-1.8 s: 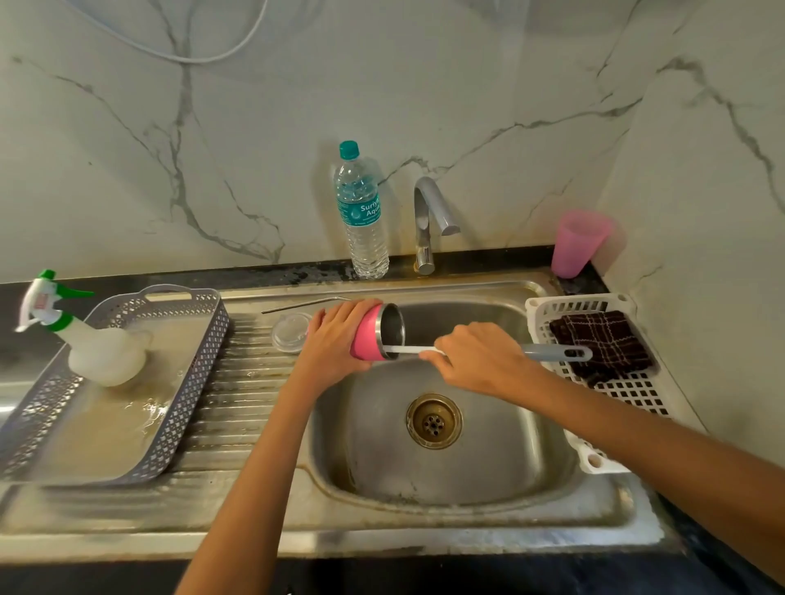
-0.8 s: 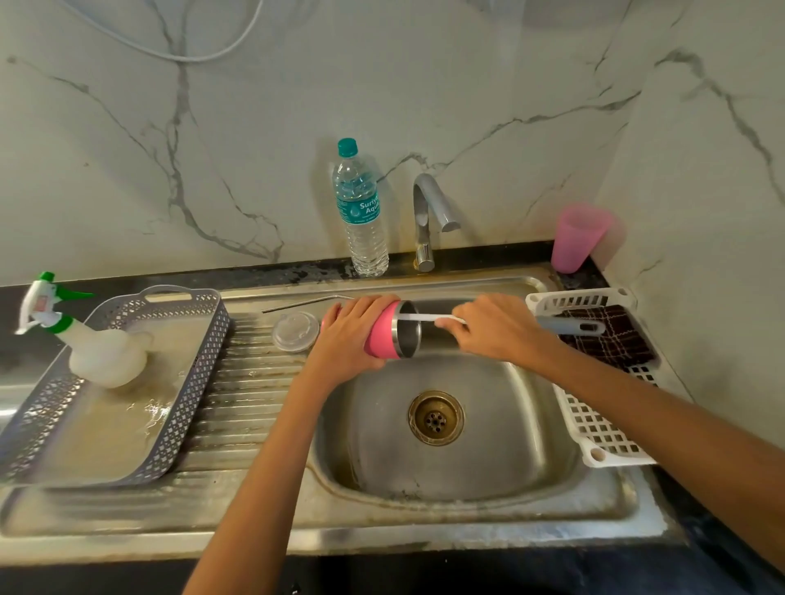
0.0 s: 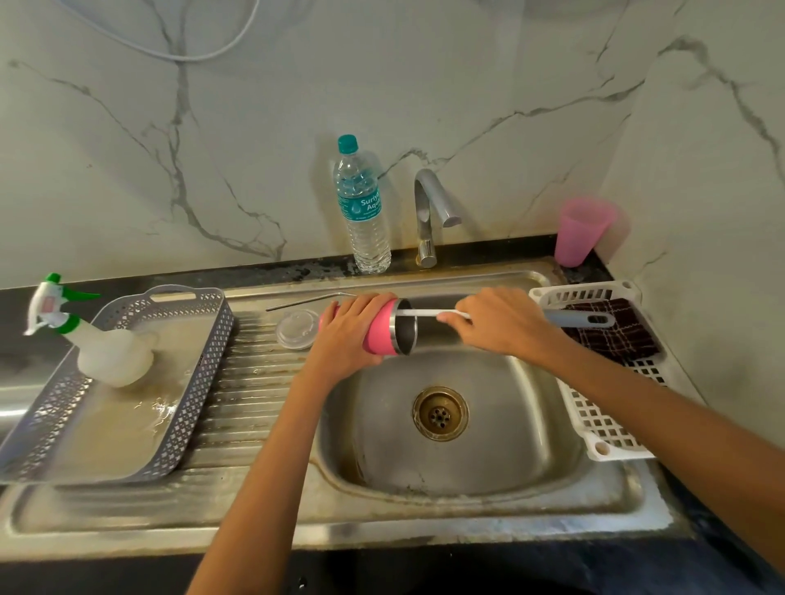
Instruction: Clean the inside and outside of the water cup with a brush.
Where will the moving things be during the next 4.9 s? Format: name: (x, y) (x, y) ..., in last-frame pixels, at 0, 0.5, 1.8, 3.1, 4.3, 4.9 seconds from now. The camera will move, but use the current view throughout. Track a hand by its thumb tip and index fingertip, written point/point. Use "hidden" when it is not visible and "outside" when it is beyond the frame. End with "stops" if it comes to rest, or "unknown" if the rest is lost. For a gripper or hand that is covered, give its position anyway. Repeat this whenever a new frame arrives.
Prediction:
pink steel tumbler: (380, 328) (377, 328) (375, 326) (387, 316) (396, 333) (376, 331)
white and grey bottle brush: (451, 314) (457, 330) (447, 332) (445, 337) (447, 337) (452, 330)
left hand: (386, 359)/(389, 297) (379, 359)/(388, 299) (381, 359)/(383, 298) (399, 349)/(395, 285) (398, 363)/(406, 303) (383, 364)/(385, 301)
right hand: (439, 311)/(470, 327) (449, 326)/(478, 343) (436, 329)/(464, 345) (430, 331)/(458, 343) (432, 332)/(462, 347) (439, 325)/(475, 347)

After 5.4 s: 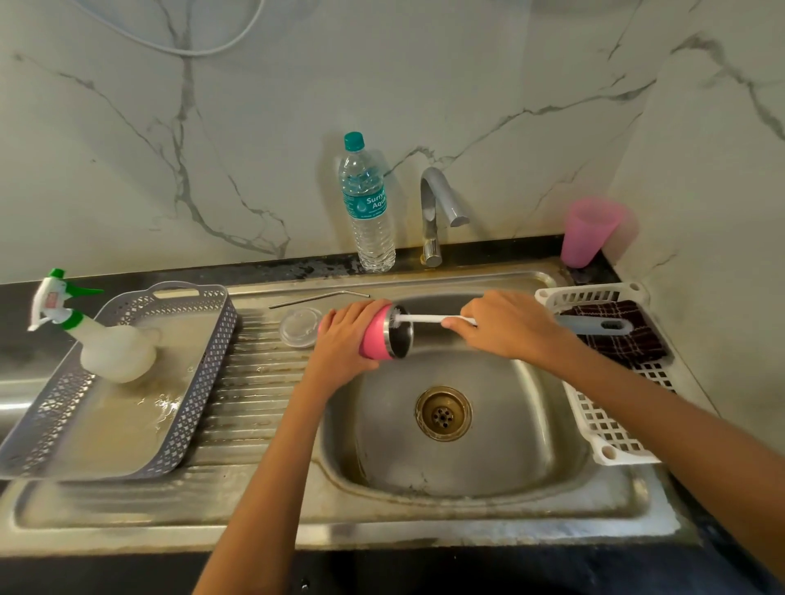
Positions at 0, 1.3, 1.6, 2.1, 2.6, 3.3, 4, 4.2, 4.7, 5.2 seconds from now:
pink steel tumbler: (374, 332) (370, 333) (371, 329) (372, 326) (366, 338) (354, 334) (360, 336) (378, 341) (367, 331) (371, 328)
white and grey bottle brush: (457, 320) (438, 338) (438, 341) (449, 339) (424, 351) (428, 340) (441, 332) (433, 331) (447, 324) (427, 332)
left hand: (381, 364)/(383, 303) (378, 366)/(381, 303) (376, 362)/(382, 300) (384, 360)/(383, 296) (371, 371)/(376, 309) (359, 367)/(362, 306) (366, 369)/(368, 307) (385, 373)/(390, 310) (376, 364)/(378, 302) (384, 362)/(382, 299)
right hand: (445, 316)/(480, 333) (425, 334)/(453, 342) (425, 336)/(454, 345) (435, 334)/(474, 356) (408, 347)/(449, 369) (414, 336)/(452, 358) (427, 327)/(464, 349) (419, 327)/(455, 346) (435, 319)/(469, 340) (414, 327)/(445, 339)

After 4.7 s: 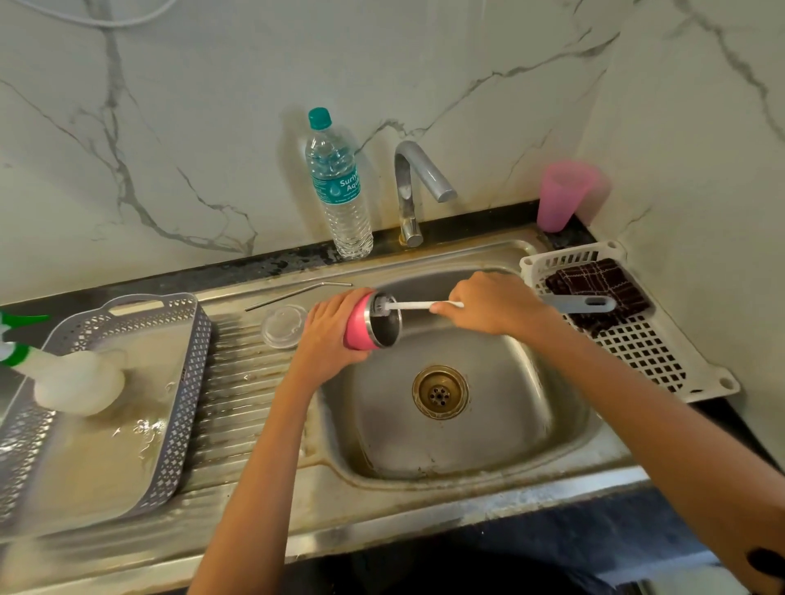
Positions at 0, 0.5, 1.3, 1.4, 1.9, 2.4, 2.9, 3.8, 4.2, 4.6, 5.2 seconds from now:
pink steel tumbler: (359, 323) (363, 318) (352, 317) (359, 317) (374, 318) (370, 317) (345, 310) (357, 312) (356, 314) (349, 317) (344, 316)
white and grey bottle brush: (444, 304) (424, 315) (410, 328) (415, 325) (423, 310) (415, 314) (407, 338) (417, 324) (420, 335) (405, 338) (406, 334)
left hand: (372, 355)/(366, 291) (382, 352)/(371, 287) (331, 286)/(342, 299) (338, 284)/(349, 298) (356, 282)/(360, 297) (348, 277)/(354, 294) (323, 276)/(328, 293) (333, 281)/(355, 292) (339, 278)/(338, 293) (329, 284)/(327, 302) (321, 282)/(316, 304)
right hand: (431, 301)/(468, 318) (411, 312)/(442, 320) (417, 332)/(427, 355) (419, 329)/(428, 354) (424, 313)/(432, 339) (417, 321)/(427, 344) (411, 341)/(424, 366) (420, 327)/(428, 356) (422, 337)/(433, 369) (407, 340)/(418, 370) (409, 337)/(419, 365)

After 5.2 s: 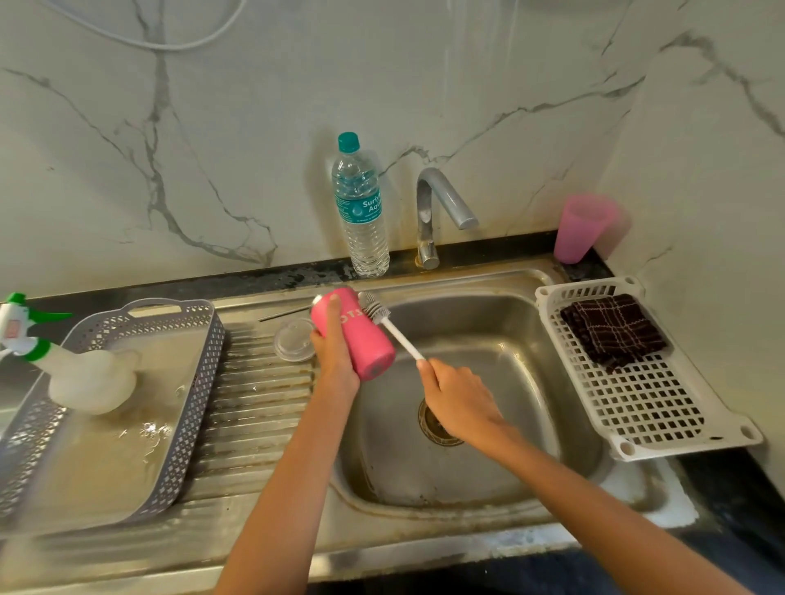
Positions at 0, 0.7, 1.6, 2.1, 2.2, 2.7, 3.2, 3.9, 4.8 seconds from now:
pink steel tumbler: (357, 334) (362, 337) (359, 337) (360, 320) (379, 328) (374, 322) (359, 319) (364, 325) (364, 324)
white and grey bottle brush: (418, 357) (415, 342) (416, 363) (429, 356) (431, 334) (431, 337) (431, 350) (423, 336) (415, 340)
left hand: (338, 299)/(330, 320) (337, 306)/(358, 318) (346, 301)/(358, 314) (345, 287)/(358, 302) (364, 296)/(379, 309) (354, 290)/(374, 300) (335, 288)/(360, 295) (336, 297)/(368, 302) (340, 291)/(362, 299)
right hand: (422, 360)/(430, 389) (415, 343)/(424, 375) (419, 365)/(429, 393) (430, 358)/(441, 391) (430, 337)/(437, 366) (430, 338)/(439, 368) (433, 355)/(444, 390) (424, 338)/(434, 373) (414, 342)/(428, 378)

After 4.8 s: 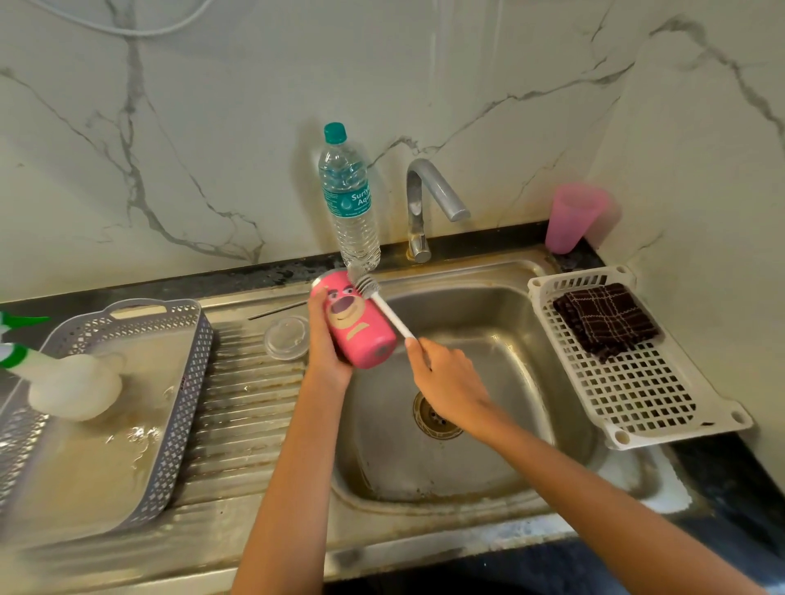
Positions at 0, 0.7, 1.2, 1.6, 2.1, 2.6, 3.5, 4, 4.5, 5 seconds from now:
pink steel tumbler: (356, 320) (356, 323) (366, 327) (362, 324) (355, 321) (346, 315) (369, 328) (368, 326) (349, 312) (342, 310)
white and grey bottle brush: (408, 336) (417, 343) (418, 328) (415, 322) (414, 322) (407, 327) (416, 319) (418, 326) (428, 349) (428, 347)
left hand: (330, 288)/(354, 295) (342, 294)/(353, 301) (346, 298)/(363, 304) (337, 300)/(362, 301) (327, 295)/(353, 298) (329, 286)/(344, 297) (348, 298)/(362, 306) (344, 302)/(359, 308) (343, 298)/(332, 307) (339, 298)/(334, 306)
right hand: (408, 338)/(422, 374) (417, 345)/(432, 378) (417, 327)/(433, 364) (415, 323)/(424, 357) (415, 324)/(425, 358) (409, 329)/(423, 364) (415, 319)/(425, 353) (416, 326)/(429, 361) (429, 350)/(433, 381) (429, 348)/(436, 378)

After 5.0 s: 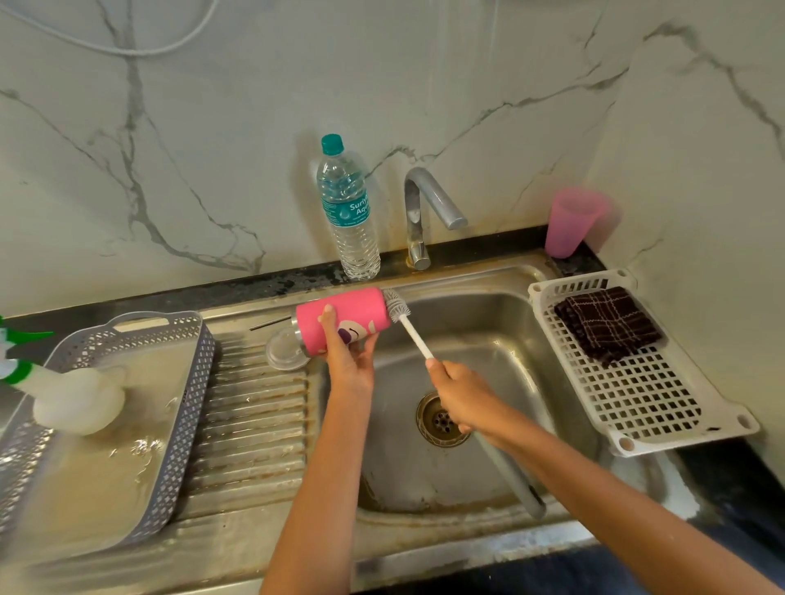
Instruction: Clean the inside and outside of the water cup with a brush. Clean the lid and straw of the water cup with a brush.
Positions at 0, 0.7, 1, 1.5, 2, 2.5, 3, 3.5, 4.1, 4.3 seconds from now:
pink steel tumbler: (342, 319) (349, 317) (360, 323) (333, 307) (356, 309) (338, 314) (291, 343) (244, 388) stops
white and grey bottle brush: (428, 356) (434, 352) (437, 342) (426, 363) (436, 345) (420, 353) (425, 358) (399, 372) (402, 375) (414, 377)
left hand: (339, 307)/(335, 315) (344, 306)/(337, 313) (355, 315)/(348, 319) (330, 297)/(329, 302) (353, 301)/(343, 306) (334, 303)/(322, 311) (322, 340)/(261, 329) (282, 394)/(206, 374) (347, 394)/(317, 361) (334, 343)/(293, 320)
right hand: (430, 357)/(437, 386) (434, 353)/(435, 383) (436, 341)/(436, 370) (427, 364)/(435, 396) (437, 345)/(439, 375) (420, 354)/(425, 384) (426, 358)/(433, 387) (399, 372)/(412, 398) (402, 377)/(413, 402) (414, 380)/(420, 402)

